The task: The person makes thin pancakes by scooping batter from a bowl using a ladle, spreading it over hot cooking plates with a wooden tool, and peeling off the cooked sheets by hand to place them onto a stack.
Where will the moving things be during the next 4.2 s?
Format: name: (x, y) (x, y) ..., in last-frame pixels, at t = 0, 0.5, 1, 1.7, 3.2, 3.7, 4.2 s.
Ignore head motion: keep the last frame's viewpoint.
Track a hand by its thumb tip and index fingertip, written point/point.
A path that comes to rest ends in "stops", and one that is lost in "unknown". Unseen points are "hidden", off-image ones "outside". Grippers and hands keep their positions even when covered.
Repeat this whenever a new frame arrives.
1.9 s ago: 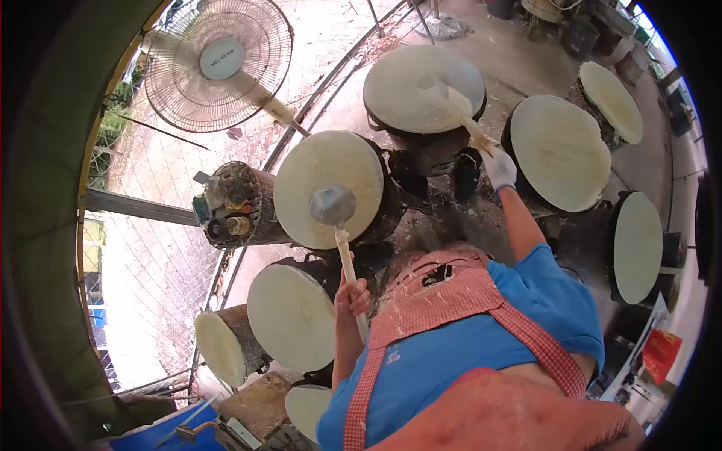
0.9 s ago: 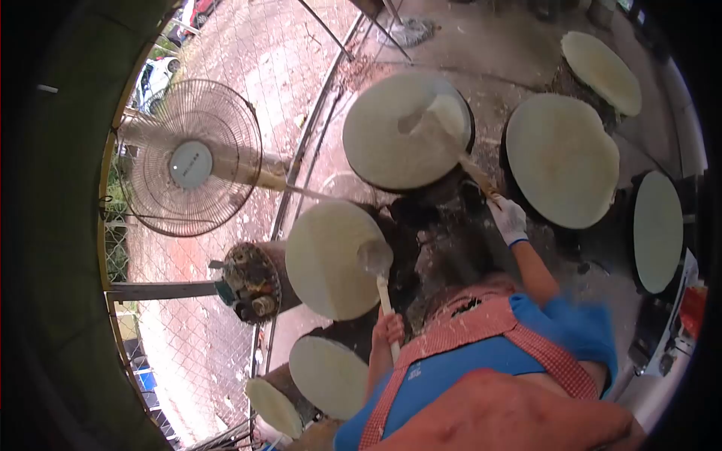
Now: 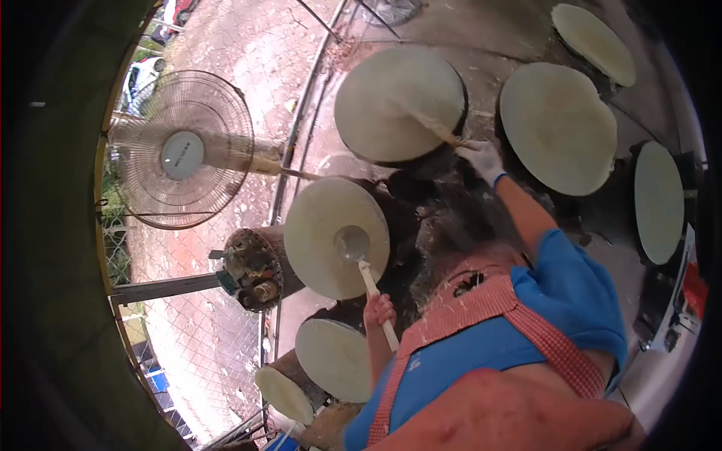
metal ladle with wooden handle: (365, 274) (363, 216) (394, 146) (435, 254) (511, 262) (524, 232) (487, 344)
long flat wooden spreader: (434, 127) (474, 96) (446, 148) (482, 216) hidden hidden hidden
thin round pancake: (558, 127) (558, 127) (558, 127) (558, 127) (590, 8) (600, 42) (606, 70)
left hand: (371, 294)/(373, 307) (367, 229)/(366, 245) (405, 147)/(404, 154) (430, 261)/(432, 276) (505, 278)/(518, 260) (525, 252)/(529, 234) (496, 344)/(496, 339)
right hand: (460, 152)/(459, 145) (482, 115)/(483, 113) (467, 171)/(470, 165) (523, 241)/(530, 232) (636, 32)/(634, 35) (623, 84)/(629, 86) (524, 137)/(517, 128)

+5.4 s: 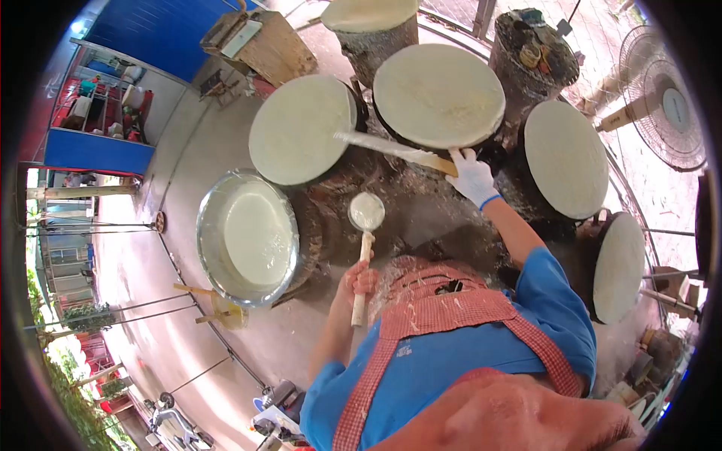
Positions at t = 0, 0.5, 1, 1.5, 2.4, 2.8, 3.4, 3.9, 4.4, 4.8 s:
metal ladle with wooden handle: (365, 247) (350, 240) (334, 228) (322, 214) (326, 202) (306, 194) (261, 266) (268, 266) (132, 278) (176, 253)
long flat wooden spreader: (395, 150) (400, 68) outside outside outside outside (260, 215) (282, 239) (186, 210) (239, 231)
thin round pancake: (439, 96) (436, 84) (474, 8) (426, 1) (368, 13) (375, 6) stops
left hand: (363, 262)/(371, 252) (347, 254)/(354, 246) (331, 243)/(337, 236) (323, 229)/(327, 218) (331, 220)/(336, 210) (310, 208)/(315, 198) (269, 272)/(270, 267) (272, 266)/(273, 269) (139, 286)/(140, 282) (177, 258)/(178, 258)
right hand: (452, 178)/(457, 153) (452, 89)/(458, 85) outside outside (411, 2)/(415, 6) (398, 7)/(410, 10) (272, 192)/(275, 182) (296, 236)/(304, 225) (222, 219)/(219, 203) (272, 246)/(281, 241)

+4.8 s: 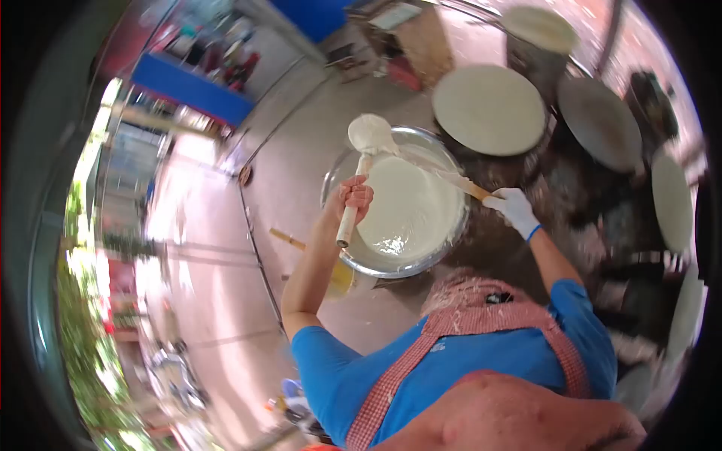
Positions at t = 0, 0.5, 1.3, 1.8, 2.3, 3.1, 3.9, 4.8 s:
metal ladle with wooden handle: (362, 169) (586, 247) (634, 410) (653, 388) (649, 344) (646, 330) (631, 309) (620, 297)
long flat wooden spreader: (444, 175) (586, 309) (591, 448) (619, 430) (595, 446) (615, 436) (628, 422) (636, 399)
left hand: (361, 175)/(360, 177) (580, 243)/(582, 252) (627, 404)/(634, 409) (648, 383)/(657, 388) (640, 333)/(651, 338) (634, 330)/(646, 324) (618, 317)/(627, 303) (610, 308)/(615, 292)
right hand: (487, 200)/(489, 200) (569, 358)/(570, 354) (569, 446)/(569, 448) (602, 428)/(600, 427) (592, 434)/(590, 434) (592, 447)/(592, 443) (603, 444)/(602, 440) (604, 437)/(605, 432)

